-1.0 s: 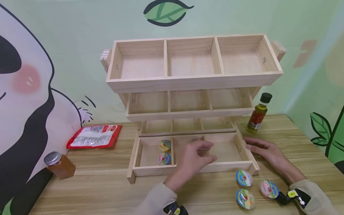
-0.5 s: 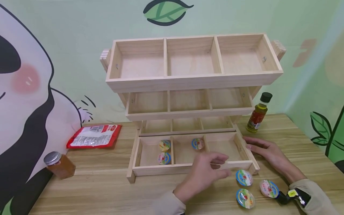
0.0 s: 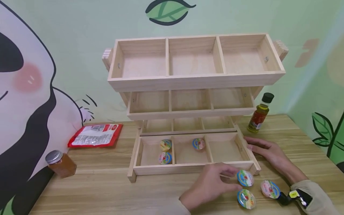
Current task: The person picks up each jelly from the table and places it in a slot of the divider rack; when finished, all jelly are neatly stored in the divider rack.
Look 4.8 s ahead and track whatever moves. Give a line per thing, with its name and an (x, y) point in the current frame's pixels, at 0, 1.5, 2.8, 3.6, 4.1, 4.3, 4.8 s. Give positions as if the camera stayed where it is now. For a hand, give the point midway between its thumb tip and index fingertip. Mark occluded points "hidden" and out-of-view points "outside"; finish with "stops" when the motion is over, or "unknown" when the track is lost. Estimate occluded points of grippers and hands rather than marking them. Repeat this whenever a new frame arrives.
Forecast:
jelly cup with yellow and blue lid: (247, 199) (247, 199) (243, 192) (219, 158) (203, 150) (202, 151) (201, 153)
left hand: (233, 174) (241, 193) (237, 186) (215, 155) (202, 148) (201, 148) (198, 150)

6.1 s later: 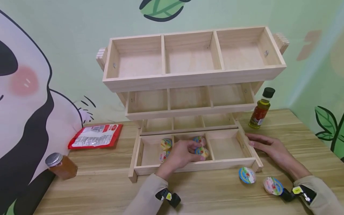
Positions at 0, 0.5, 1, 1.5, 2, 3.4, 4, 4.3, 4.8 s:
left hand: (199, 149) (198, 150) (199, 151) (199, 150) (197, 150) (230, 156) (240, 167) (241, 168) (241, 170)

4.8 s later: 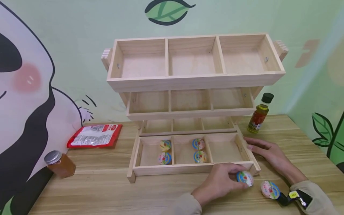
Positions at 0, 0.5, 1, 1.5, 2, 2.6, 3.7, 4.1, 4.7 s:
jelly cup with blue, green and white lid: (245, 179) (245, 180) (245, 180) (246, 181) (247, 181) (242, 161) (232, 147) (233, 145) (233, 144)
left hand: (239, 173) (240, 174) (239, 175) (239, 176) (240, 176) (234, 157) (226, 145) (227, 143) (227, 142)

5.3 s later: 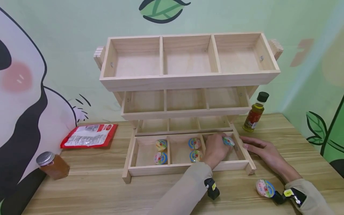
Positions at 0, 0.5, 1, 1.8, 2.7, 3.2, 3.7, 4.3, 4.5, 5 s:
jelly cup with pink and blue lid: (265, 188) (265, 188) (265, 188) (265, 188) (265, 188) (265, 188) (266, 188) (264, 188) (260, 184) (244, 163)
left hand: (222, 139) (222, 140) (226, 143) (253, 169) (258, 181) (257, 182) (258, 182) (257, 182) (253, 178) (238, 159)

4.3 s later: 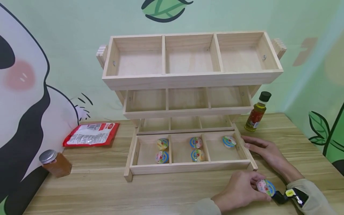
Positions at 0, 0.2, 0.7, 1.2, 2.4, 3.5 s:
jelly cup with pink and blue lid: (266, 188) (262, 184) (245, 163) (233, 150) (233, 153) (234, 154)
left hand: (258, 181) (255, 178) (240, 159) (228, 147) (227, 149) (227, 150)

